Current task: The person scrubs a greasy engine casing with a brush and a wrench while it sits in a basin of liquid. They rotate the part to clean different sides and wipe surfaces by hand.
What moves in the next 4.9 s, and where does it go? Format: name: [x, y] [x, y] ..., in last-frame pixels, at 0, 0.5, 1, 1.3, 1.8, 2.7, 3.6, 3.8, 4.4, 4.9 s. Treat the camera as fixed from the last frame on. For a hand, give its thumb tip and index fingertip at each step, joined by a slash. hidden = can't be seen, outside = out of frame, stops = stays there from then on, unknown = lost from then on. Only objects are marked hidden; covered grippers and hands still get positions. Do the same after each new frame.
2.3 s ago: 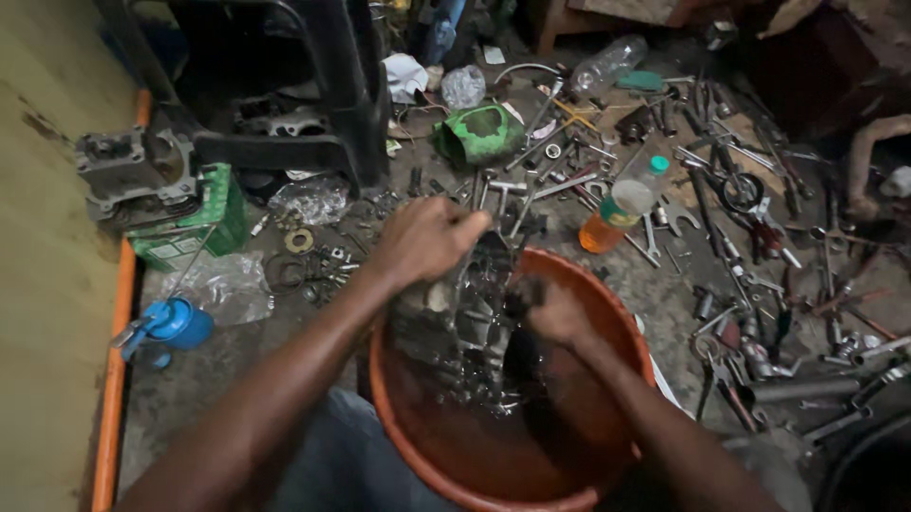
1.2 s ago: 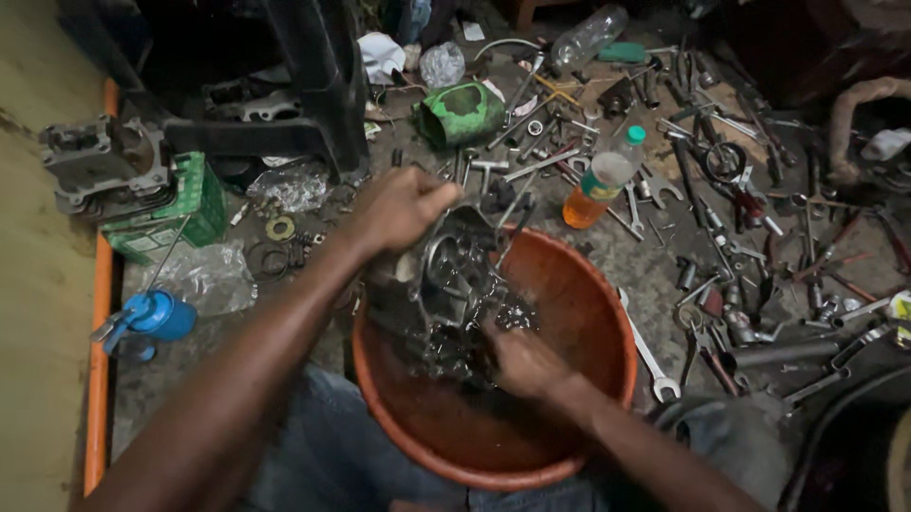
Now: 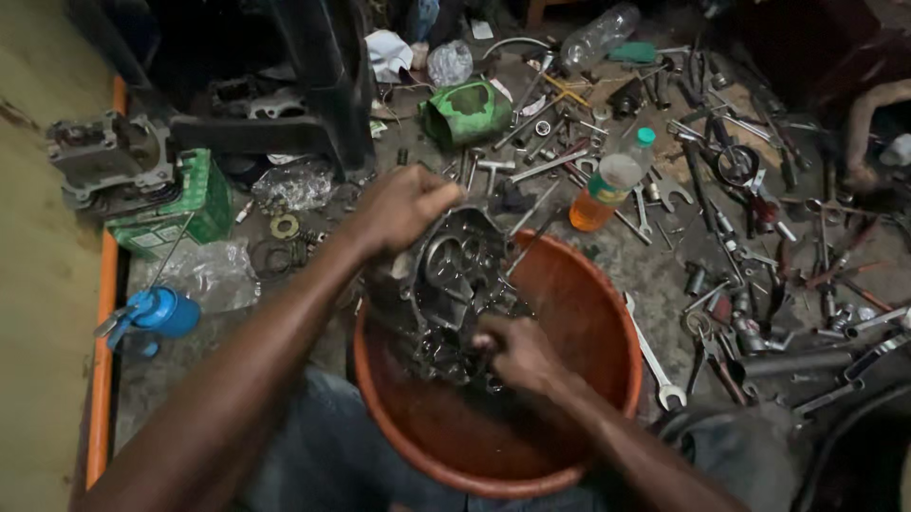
dark scrubbing brush: [484, 341] [479, 332] [487, 299] [443, 300] [459, 233] [457, 231] [466, 236] [544, 266] [524, 342] [522, 330]
left hand: [459, 189]/[457, 207] [456, 184]/[455, 194] [455, 181]/[456, 205] [471, 164]/[465, 178] [445, 163]/[453, 177] [444, 164]/[446, 189] [456, 185]/[452, 189] [443, 172]/[441, 199] [424, 228]/[417, 180] [428, 186]/[416, 175]
right hand: [475, 339]/[471, 325] [467, 328]/[464, 319] [489, 303]/[499, 298] [461, 312]/[441, 291] [457, 233]/[462, 227] [468, 215]/[454, 198] [478, 252]/[479, 212] [556, 278]/[552, 260] [525, 322]/[532, 322] [515, 332]/[517, 298]

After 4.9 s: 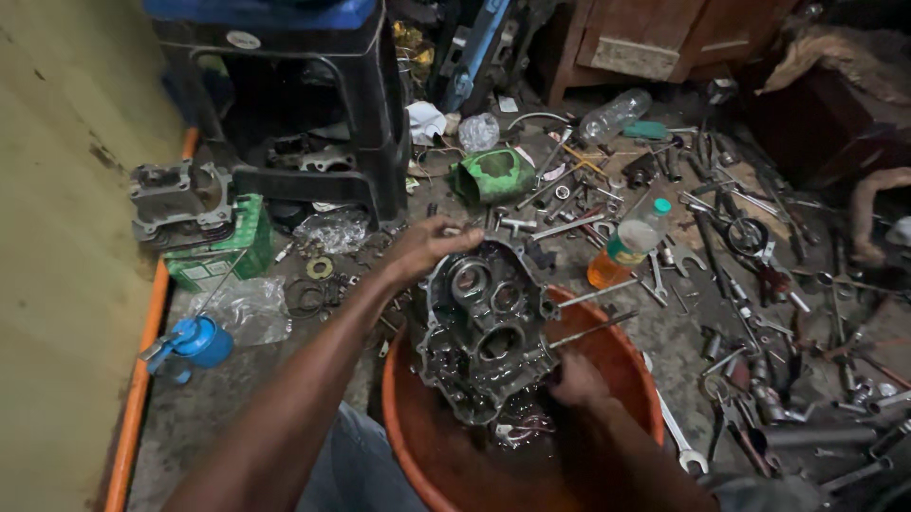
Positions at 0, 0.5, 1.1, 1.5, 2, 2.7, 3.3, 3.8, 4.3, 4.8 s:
greasy metal engine casing with long studs: [484, 330] [484, 332] [481, 337] [479, 335] [479, 338] [480, 336] [479, 335] [477, 331] [480, 341] [478, 348]
dark scrubbing brush: [548, 381] [546, 383] [504, 294] [493, 274] [498, 282] [506, 281] [515, 292] [512, 291] [469, 269] [463, 280]
right hand: [541, 383]/[544, 349] [550, 389]/[554, 365] [521, 302]/[505, 277] [508, 286]/[507, 265] [501, 288]/[506, 267] [503, 284]/[509, 258] [511, 281]/[524, 273] [521, 285]/[532, 271] [491, 292]/[473, 271] [488, 290]/[473, 277]

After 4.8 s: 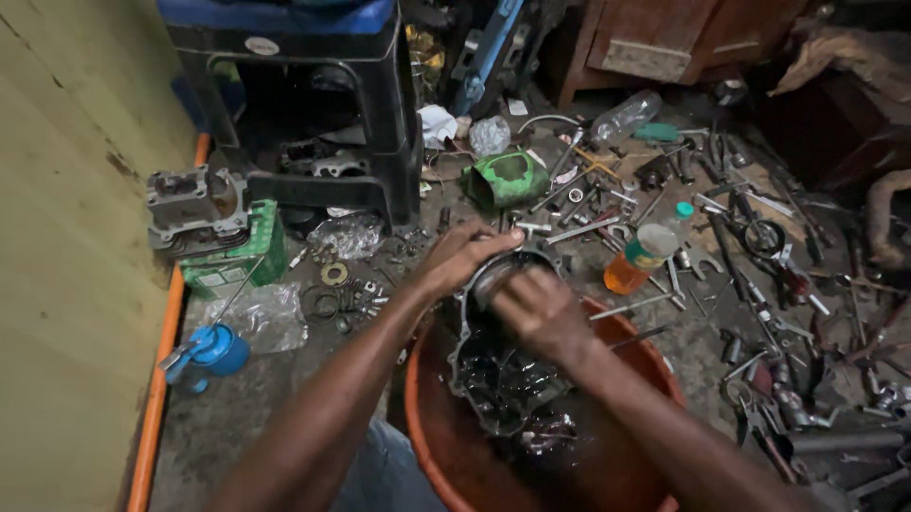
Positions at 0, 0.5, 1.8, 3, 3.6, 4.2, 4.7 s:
dark scrubbing brush: [491, 284] [505, 282] [536, 280] [511, 275] [491, 296] [494, 314] [485, 300]
left hand: [518, 234]/[501, 244] [515, 234]/[501, 243] [512, 234]/[497, 245] [493, 224]/[478, 239] [503, 228]/[493, 245] [502, 229]/[493, 233] [506, 229]/[494, 237]
right hand: [516, 294]/[502, 281] [519, 290]/[514, 267] [532, 284]/[537, 261] [503, 273]/[498, 274] [491, 283]/[514, 256] [509, 330]/[497, 285] [483, 306]/[490, 292]

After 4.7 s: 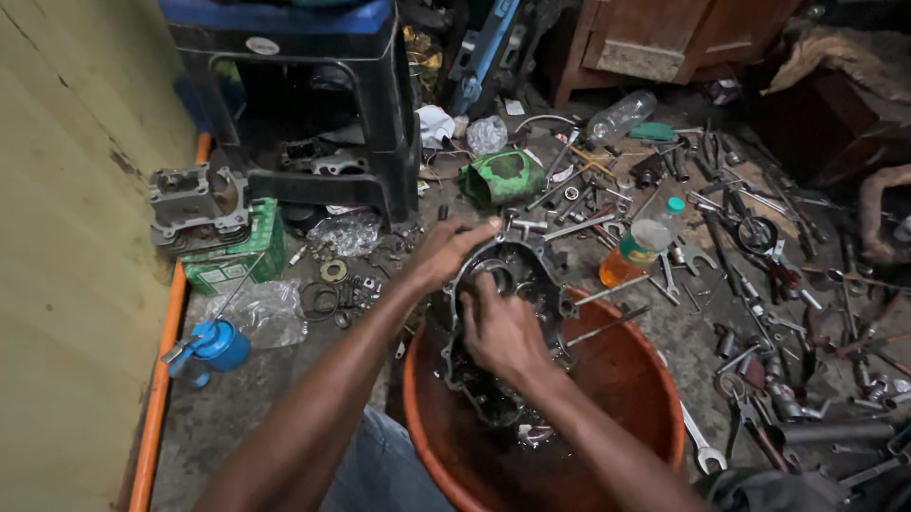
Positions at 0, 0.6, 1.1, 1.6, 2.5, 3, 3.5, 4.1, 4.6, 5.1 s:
greasy metal engine casing with long studs: [503, 331] [500, 333] [502, 336] [500, 324] [498, 333] [496, 326] [502, 323] [506, 323] [504, 324] [522, 348]
dark scrubbing brush: [474, 296] [476, 296] [477, 289] [487, 330] [580, 384] [562, 397] [473, 362] [471, 374] [513, 352] [639, 389]
left hand: [494, 226]/[484, 236] [494, 225]/[489, 237] [490, 223]/[478, 238] [492, 228]/[476, 235] [478, 270]/[459, 238] [470, 283]/[448, 231] [465, 274]/[456, 232] [467, 275]/[456, 230] [472, 286]/[461, 233] [481, 307]/[503, 240]
right hand: [472, 302]/[479, 288] [468, 302]/[474, 287] [472, 300]/[477, 288] [489, 349]/[478, 297] [587, 380]/[597, 377] [573, 405]/[573, 389] [468, 366]/[455, 356] [460, 364]/[466, 357] [530, 361]/[530, 360] [646, 395]/[631, 376]

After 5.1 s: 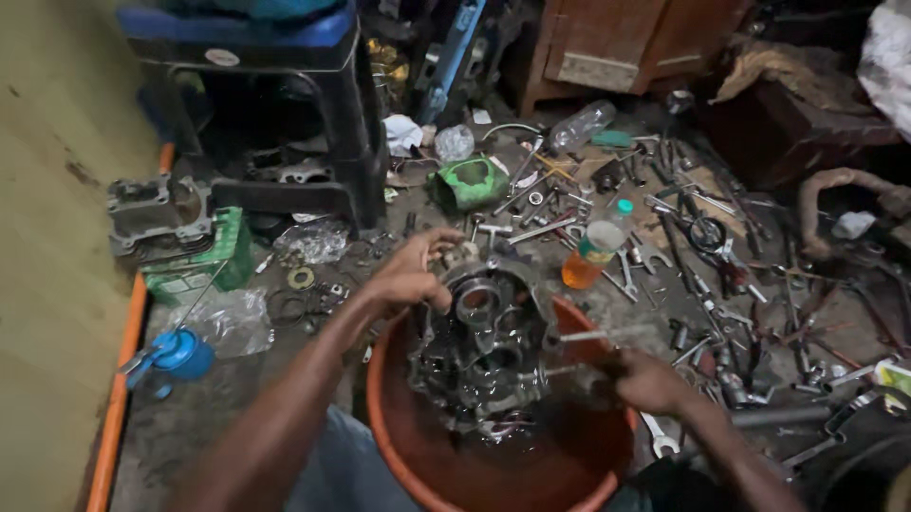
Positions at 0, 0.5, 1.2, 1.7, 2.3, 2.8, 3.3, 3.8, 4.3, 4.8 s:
greasy metal engine casing with long studs: [484, 341] [479, 341] [505, 364] [478, 353] [458, 326] [457, 325] [461, 322] [460, 328] [468, 309] [463, 335]
dark scrubbing brush: [598, 378] [573, 348] [559, 358] [545, 352] [529, 344] [511, 310] [510, 294] [538, 316] [528, 368] [532, 358]
left hand: [444, 303]/[464, 238] [424, 278]/[478, 229] [482, 271]/[518, 270] [496, 285]/[489, 272] [482, 234]/[482, 226] [476, 213]/[471, 225] [478, 215]/[477, 221] [491, 217]/[485, 216] [470, 325]/[416, 228] [484, 293]/[469, 240]
right hand: [604, 384]/[591, 367] [578, 356]/[582, 347] [553, 343]/[545, 303] [506, 361]/[518, 357] [534, 354]/[534, 333] [515, 301]/[535, 283] [531, 309]/[526, 284] [541, 318]/[538, 291] [537, 376]/[546, 367] [534, 362]/[544, 360]

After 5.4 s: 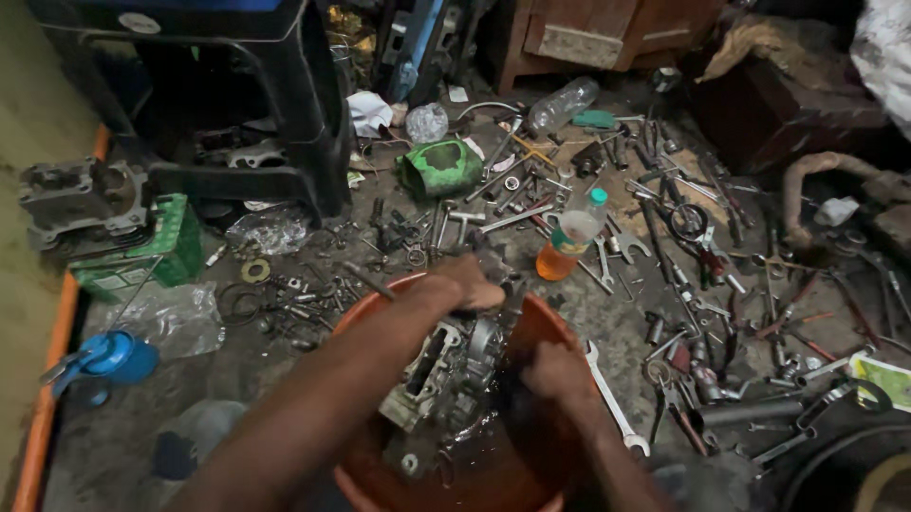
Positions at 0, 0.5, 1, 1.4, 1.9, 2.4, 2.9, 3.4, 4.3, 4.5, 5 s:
greasy metal engine casing with long studs: [444, 363] [445, 375] [458, 396] [463, 382] [461, 404] [432, 371] [417, 379] [421, 373] [410, 365] [408, 361] [406, 358]
dark scrubbing brush: [515, 375] [511, 354] [526, 368] [524, 374] [529, 384] [516, 362] [501, 377] [501, 371] [480, 387] [484, 366] [476, 378]
left hand: [484, 296]/[467, 280] [518, 325]/[504, 301] [520, 337]/[521, 293] [474, 415]/[462, 400] [493, 397]/[524, 325] [464, 245]/[472, 247] [416, 233]/[434, 251] [431, 230]/[432, 242] [423, 224]/[429, 238] stops
right hand: [532, 369]/[540, 359] [518, 351]/[524, 328] [537, 355]/[530, 332] [530, 368]/[534, 367] [528, 359]/[525, 342] [533, 370]/[545, 365] [513, 399]/[518, 390] [485, 394]/[491, 385] [473, 386]/[477, 386] [487, 386]/[490, 379] [470, 385]/[475, 377]

